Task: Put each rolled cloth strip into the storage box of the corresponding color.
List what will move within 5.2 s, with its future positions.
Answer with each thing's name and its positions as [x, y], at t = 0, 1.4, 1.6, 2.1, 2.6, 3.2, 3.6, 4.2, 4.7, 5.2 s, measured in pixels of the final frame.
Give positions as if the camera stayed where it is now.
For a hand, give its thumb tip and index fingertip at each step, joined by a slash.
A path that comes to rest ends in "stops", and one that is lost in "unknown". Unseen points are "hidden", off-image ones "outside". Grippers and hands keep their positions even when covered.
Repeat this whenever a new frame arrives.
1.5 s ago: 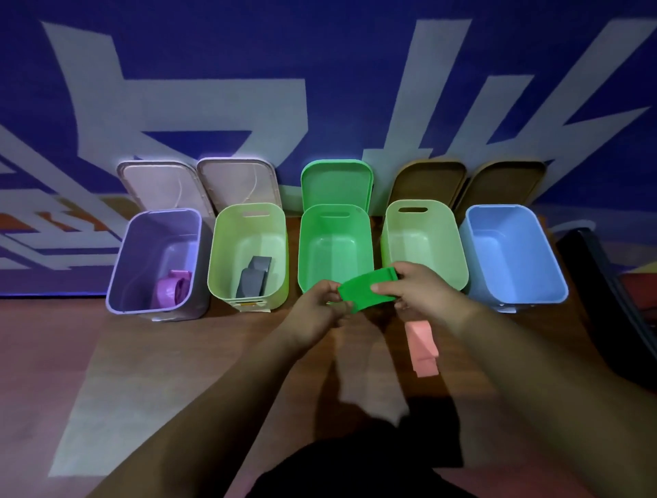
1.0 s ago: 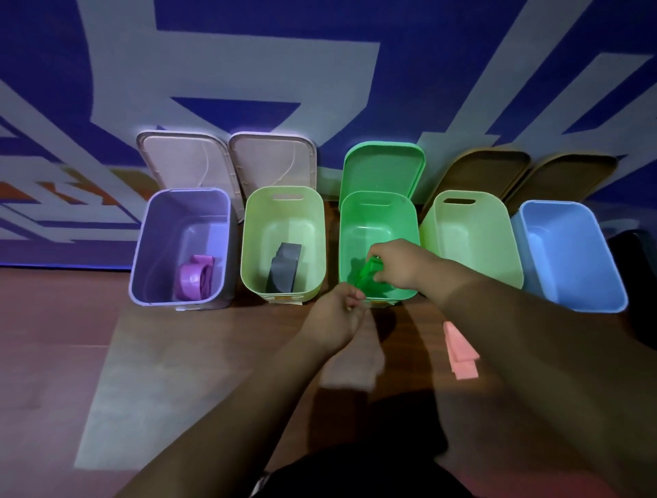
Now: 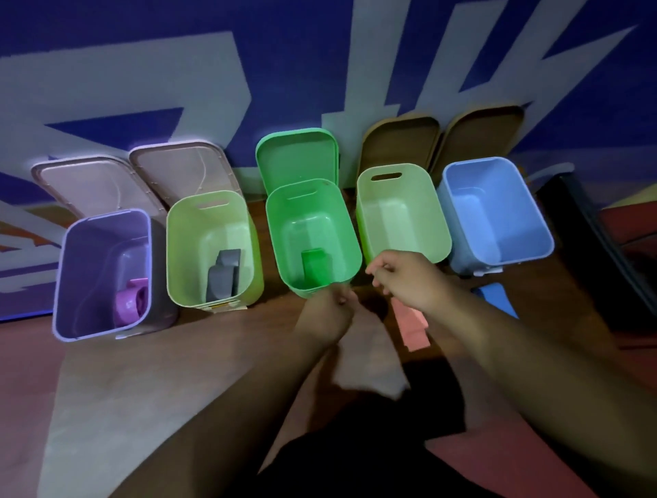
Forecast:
salmon pink cloth strip: [412, 324] [444, 321] [468, 300] [453, 238] [399, 250] [411, 250] stops
blue cloth strip: [497, 299] [497, 299] [497, 299] [497, 299] [497, 299] [497, 299] [497, 299] [497, 318] [534, 292] [536, 252]
left hand: [349, 307]/[354, 307] [432, 317]/[436, 312] [463, 314]/[456, 305] [445, 262]/[423, 258] [397, 275]/[400, 263] [410, 277]/[416, 267] [487, 302]/[487, 303] [503, 308]/[486, 291] [540, 310]/[541, 301] [541, 275]/[527, 259]
right hand: [378, 270]/[368, 275] [463, 342]/[459, 316] [475, 315]/[477, 300] [463, 238]/[480, 232] [402, 243]/[400, 236] [423, 218]/[413, 223] [527, 267]/[518, 265] [521, 340]/[512, 327] [544, 312]/[544, 298] [563, 263]/[556, 234]

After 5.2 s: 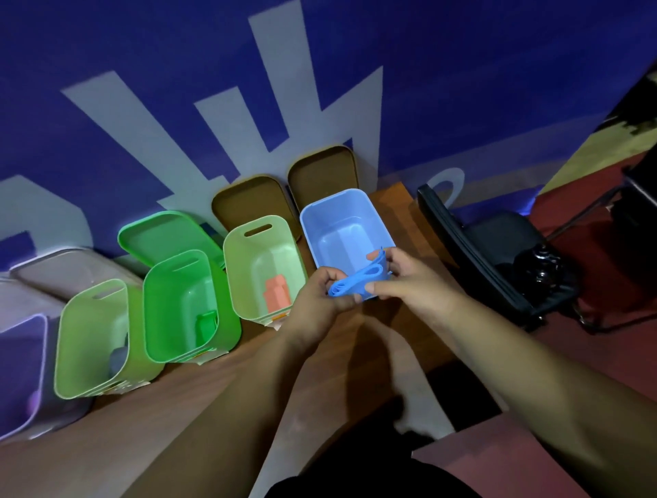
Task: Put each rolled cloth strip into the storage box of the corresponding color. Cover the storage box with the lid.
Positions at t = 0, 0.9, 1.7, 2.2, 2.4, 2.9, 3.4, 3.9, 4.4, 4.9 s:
brown lid: [323, 176] [323, 176] [323, 176] [323, 176] [323, 176] [323, 172] [322, 168] [342, 219] [347, 236] [348, 235]
left hand: [359, 302]/[346, 289] [325, 297]/[330, 284] [328, 288]/[331, 279] [308, 216]/[307, 207] [304, 189]/[295, 182] [305, 187]/[292, 176] [302, 177]/[284, 154] [331, 269]/[321, 251] [339, 298]/[338, 285] [342, 296]/[345, 282]
right hand: [367, 288]/[368, 258] [349, 277]/[345, 265] [348, 263]/[343, 254] [348, 172]/[345, 182] [357, 161]/[359, 162] [349, 161]/[347, 144] [355, 155]/[344, 136] [378, 246]/[373, 236] [389, 266]/[387, 258] [385, 257]/[389, 246]

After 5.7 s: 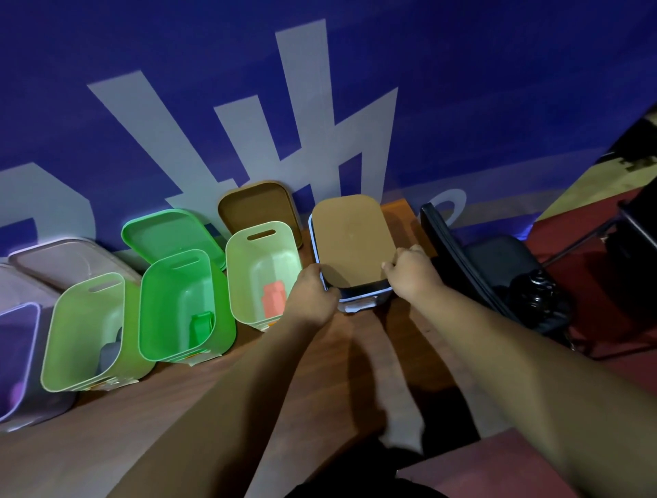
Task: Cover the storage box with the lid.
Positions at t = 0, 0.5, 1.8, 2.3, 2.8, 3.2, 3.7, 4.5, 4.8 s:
left hand: [329, 291]/[331, 279] [335, 282]/[338, 270] [298, 273]/[302, 263] [289, 276]/[297, 275] [314, 278]/[320, 277] [323, 282]/[329, 280] [316, 274]/[320, 272] [314, 275]/[310, 276] [313, 276]/[310, 276]
right hand: [385, 260]/[399, 263] [385, 261]/[398, 265] [367, 243]/[369, 241] [347, 246]/[356, 235] [383, 255]/[388, 248] [380, 250]/[388, 243] [380, 237]/[385, 238] stops

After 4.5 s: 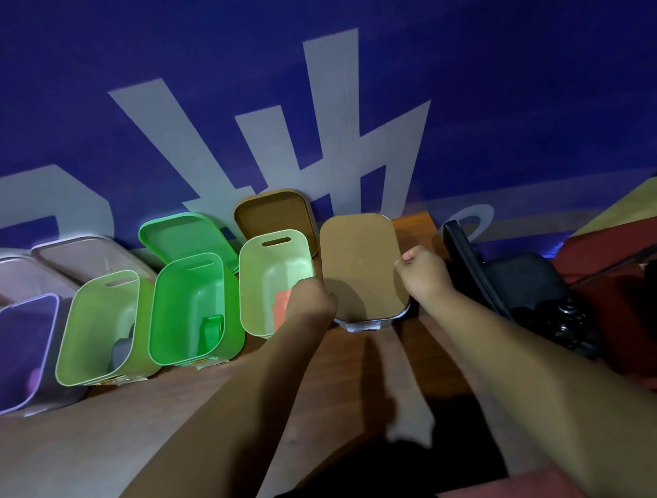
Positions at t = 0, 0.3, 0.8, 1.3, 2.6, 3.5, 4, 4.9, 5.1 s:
brown lid: [274, 214] [274, 214] [274, 214] [274, 214] [274, 214] [273, 216] [257, 246] [271, 283] [271, 284]
left hand: [326, 292]/[323, 291] [326, 292]/[323, 291] [337, 300]/[334, 301] [338, 298]/[337, 296] [323, 271]/[322, 282] [237, 219]/[248, 202] [225, 274]/[237, 267] [246, 345]/[255, 331] [241, 347]/[246, 332]
right hand: [398, 260]/[404, 259] [398, 259]/[403, 260] [406, 256]/[409, 255] [408, 259]/[407, 256] [382, 241]/[385, 234] [291, 198]/[287, 198] [285, 257]/[278, 249] [317, 331]/[304, 321] [313, 331]/[305, 319]

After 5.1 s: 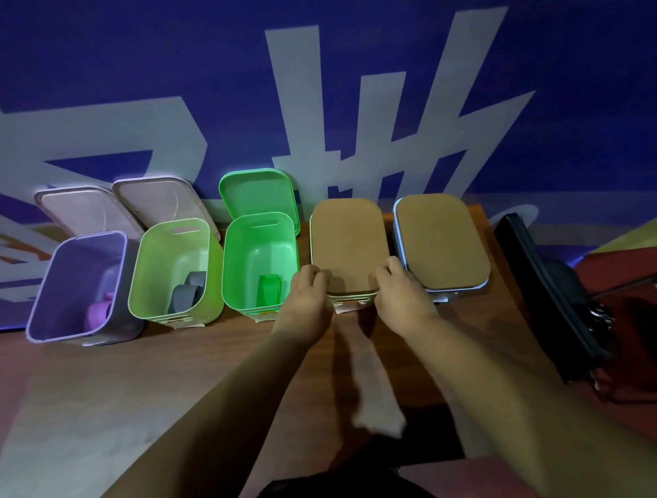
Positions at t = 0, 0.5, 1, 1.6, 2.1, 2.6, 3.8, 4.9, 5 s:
green lid: [259, 194] [259, 194] [259, 194] [259, 194] [259, 194] [259, 194] [259, 189] [248, 246] [249, 252]
left hand: [320, 301]/[324, 287] [326, 289]/[322, 272] [320, 292]/[317, 275] [327, 293]/[316, 275] [322, 298]/[321, 274] [329, 277]/[313, 249] [215, 197]/[222, 176] [226, 298]/[229, 284] [229, 307]/[231, 292]
right hand: [387, 295]/[380, 283] [386, 294]/[382, 279] [384, 296]/[377, 280] [388, 299]/[373, 283] [381, 301]/[373, 284] [348, 295]/[360, 261] [281, 199]/[286, 185] [276, 283]/[276, 269] [279, 289]/[279, 278]

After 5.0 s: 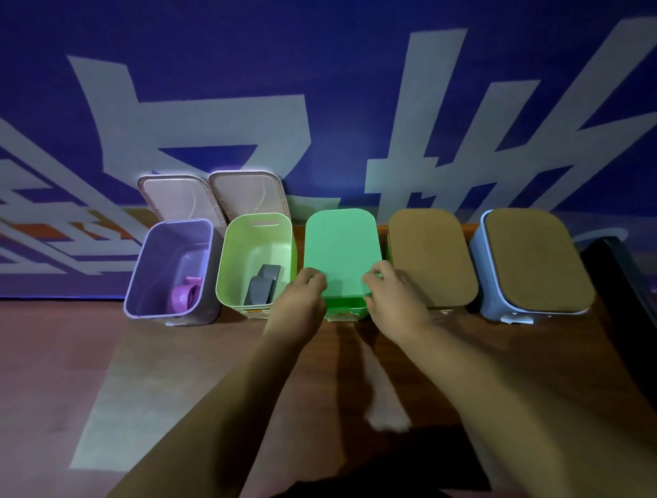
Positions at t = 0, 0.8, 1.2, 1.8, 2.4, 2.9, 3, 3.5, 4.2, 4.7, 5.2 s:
green lid: [343, 253] [347, 265] [343, 264] [332, 261] stops
pale pink lid: [248, 194] [248, 194] [248, 194] [254, 192] [271, 201] [258, 226] [255, 231] [261, 269] [259, 271] [260, 264] [259, 264]
left hand: [317, 305]/[320, 291] [318, 331]/[322, 289] [321, 316]/[324, 292] [207, 194]/[211, 176] [213, 200]/[222, 190] [206, 238]/[211, 233] [207, 254]/[213, 248] [215, 316]/[218, 315] [213, 323]/[217, 323] [213, 322]/[220, 315] [198, 287]/[204, 289]
right hand: [370, 293]/[369, 281] [384, 320]/[373, 308] [369, 300]/[366, 291] [273, 204]/[276, 192] [271, 202]/[274, 176] [262, 229]/[262, 225] [263, 246]/[262, 237] [276, 325]/[274, 313] [281, 326]/[271, 315] [285, 320]/[273, 304] [264, 290]/[266, 290]

